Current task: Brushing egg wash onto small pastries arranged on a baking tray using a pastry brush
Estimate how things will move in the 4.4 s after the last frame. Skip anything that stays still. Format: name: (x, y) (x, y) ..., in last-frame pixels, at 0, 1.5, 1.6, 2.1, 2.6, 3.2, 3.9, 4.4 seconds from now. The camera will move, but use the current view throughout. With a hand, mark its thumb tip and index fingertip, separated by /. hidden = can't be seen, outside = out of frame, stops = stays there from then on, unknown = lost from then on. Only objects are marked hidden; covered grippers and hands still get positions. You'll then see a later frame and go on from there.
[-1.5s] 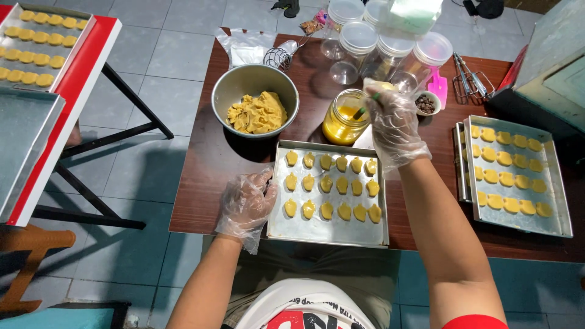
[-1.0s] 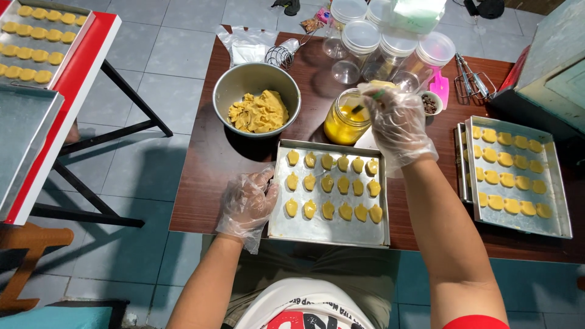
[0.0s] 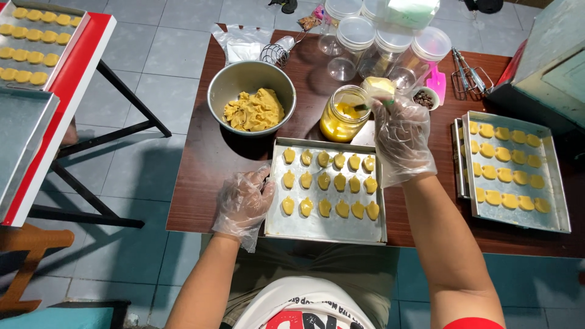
green-handled pastry brush: (367, 106) (420, 213) (419, 217) (412, 213) (418, 215) (416, 215) (408, 216) (417, 220)
right hand: (374, 101)/(375, 94) (437, 207)/(444, 209) (435, 213)/(443, 212) (418, 209)/(431, 208) (426, 214)/(439, 212) (423, 214)/(437, 212) (413, 210)/(423, 214) (425, 223)/(433, 220)

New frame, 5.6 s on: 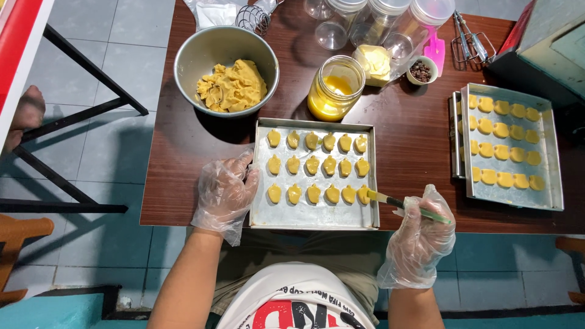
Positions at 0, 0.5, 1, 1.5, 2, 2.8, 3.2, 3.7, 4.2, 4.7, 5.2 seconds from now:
green-handled pastry brush: (406, 207) (403, 204) (410, 208) (406, 200) (419, 205) (411, 202) (405, 198) (418, 201) (404, 203) (424, 204) (406, 204)
right hand: (414, 208)/(422, 204) (409, 204)/(422, 199) (418, 209)/(426, 204) (415, 194)/(424, 191) (432, 200)/(444, 196) (422, 200)/(431, 195) (413, 193)/(425, 190) (429, 200)/(442, 198) (412, 200)/(424, 199) (434, 206)/(446, 205) (412, 199)/(424, 198)

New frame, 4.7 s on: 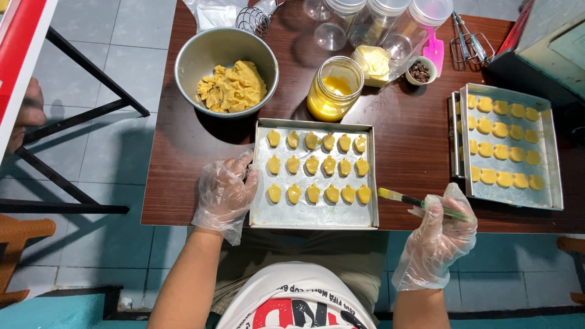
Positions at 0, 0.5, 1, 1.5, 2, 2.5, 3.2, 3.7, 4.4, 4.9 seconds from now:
green-handled pastry brush: (423, 204) (405, 204) (406, 207) (417, 206) (427, 186) (385, 80) (357, 81) (360, 80) (355, 85) (363, 86)
left hand: (253, 169)/(249, 156) (256, 171)/(252, 155) (256, 170)/(253, 157) (253, 169)/(250, 155) (255, 170)/(251, 154) (257, 169)/(252, 153) (257, 164)/(250, 154) (259, 167)/(254, 151) (268, 163)/(252, 148) (266, 170)/(255, 150)
right hand: (433, 206)/(444, 204) (411, 198)/(423, 197) (411, 200)/(423, 200) (427, 205)/(438, 201) (451, 188)/(454, 188) (401, 68)/(404, 66) (370, 68)/(370, 61) (360, 72)/(363, 63) (354, 81)/(360, 71) (363, 81)/(371, 73)

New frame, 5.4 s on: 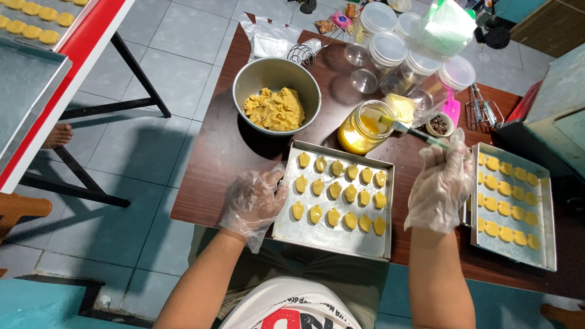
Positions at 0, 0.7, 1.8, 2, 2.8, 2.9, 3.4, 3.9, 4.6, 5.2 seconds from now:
green-handled pastry brush: (417, 133) (335, 152) (336, 156) (335, 156) (338, 160) (335, 159) (350, 164) (410, 132) (390, 133) (364, 158)
right hand: (460, 138)/(456, 141) (355, 150)/(358, 149) (358, 151)/(360, 152) (356, 151)/(358, 153) (361, 154)/(364, 155) (357, 152)/(359, 154) (376, 160)/(379, 161) (436, 142)/(423, 148) (400, 128)/(404, 126) (393, 155)/(392, 157)

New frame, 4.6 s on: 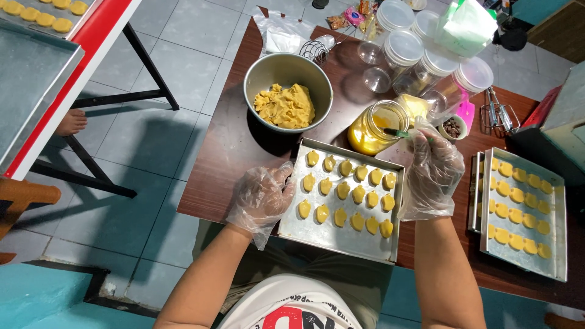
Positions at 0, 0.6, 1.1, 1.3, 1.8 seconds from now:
green-handled pastry brush: (402, 134) (374, 159) (363, 158) (367, 160) (375, 162)
right hand: (412, 129)/(417, 128) (404, 156)/(403, 159) (390, 153)/(391, 155) (394, 156)/(395, 158) (407, 158)/(399, 163)

